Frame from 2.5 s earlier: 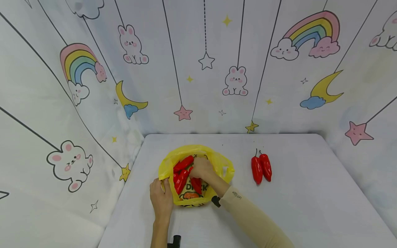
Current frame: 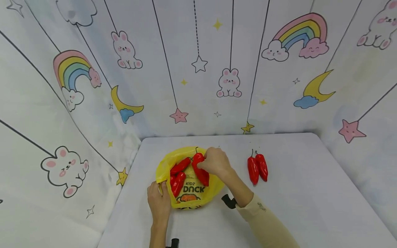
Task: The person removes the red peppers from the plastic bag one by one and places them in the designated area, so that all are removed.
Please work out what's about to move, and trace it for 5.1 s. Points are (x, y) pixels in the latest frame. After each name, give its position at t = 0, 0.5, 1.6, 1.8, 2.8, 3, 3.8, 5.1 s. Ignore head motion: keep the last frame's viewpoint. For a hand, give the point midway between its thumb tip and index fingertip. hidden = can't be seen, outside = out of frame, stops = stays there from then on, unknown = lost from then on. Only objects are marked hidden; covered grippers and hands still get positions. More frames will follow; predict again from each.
red pepper: (200, 169) (206, 167) (215, 166) (217, 166) (229, 166) (231, 167) (237, 169) (245, 172)
right hand: (204, 167) (208, 165) (218, 160) (220, 160) (233, 160) (235, 161) (241, 163) (249, 169)

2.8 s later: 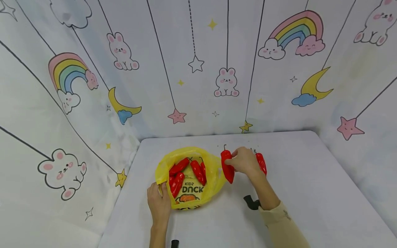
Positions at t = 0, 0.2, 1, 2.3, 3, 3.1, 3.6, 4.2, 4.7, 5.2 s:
red pepper: (227, 166) (229, 167) (235, 169) (244, 171) (248, 170) (248, 169) stops
red pepper: (250, 170) (250, 170) (250, 170) hidden (254, 157) (255, 157) (258, 155) (259, 161) (259, 166) (259, 166)
right hand: (231, 160) (233, 160) (239, 163) (247, 168) (250, 168) (250, 168) (253, 164) (247, 158) (229, 153) (219, 154)

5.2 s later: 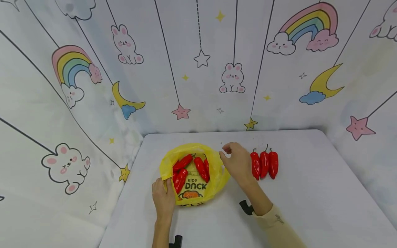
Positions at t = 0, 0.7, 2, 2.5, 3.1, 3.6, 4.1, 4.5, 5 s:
right hand: (223, 152) (208, 154) (202, 169) (200, 172) (201, 172) (201, 172) (201, 174) (202, 172) (203, 171)

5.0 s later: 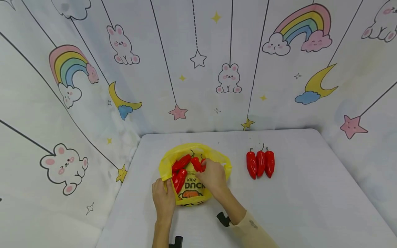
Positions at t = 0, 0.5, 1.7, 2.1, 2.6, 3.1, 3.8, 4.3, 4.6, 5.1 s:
red pepper: (197, 165) (200, 165) (211, 160) (215, 160) (223, 158) (232, 158) (240, 162) (242, 164) stops
right hand: (200, 171) (203, 171) (215, 166) (219, 165) (227, 163) (236, 162) (243, 164) (246, 167) (248, 169) (248, 171)

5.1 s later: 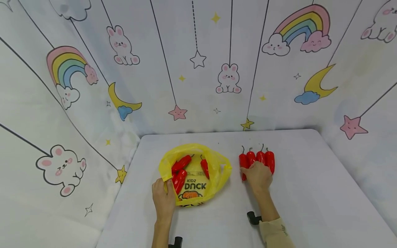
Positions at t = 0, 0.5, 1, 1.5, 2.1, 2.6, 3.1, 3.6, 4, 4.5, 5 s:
red pepper: (244, 165) (247, 164) (248, 164) (248, 156) hidden hidden (248, 165) stops
right hand: (248, 172) (253, 171) (255, 170) (247, 158) (234, 152) (222, 149) (212, 153) (206, 158) (200, 165) (203, 168) (208, 173)

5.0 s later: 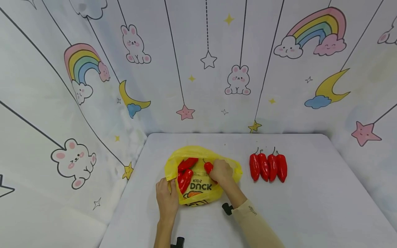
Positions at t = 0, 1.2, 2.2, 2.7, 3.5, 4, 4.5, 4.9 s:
red pepper: (209, 169) (207, 164) (206, 165) (207, 169) (215, 174) (222, 172) (231, 170) (242, 171)
right hand: (214, 173) (211, 167) (208, 166) (208, 170) (216, 173) (223, 171) (233, 169) (244, 169)

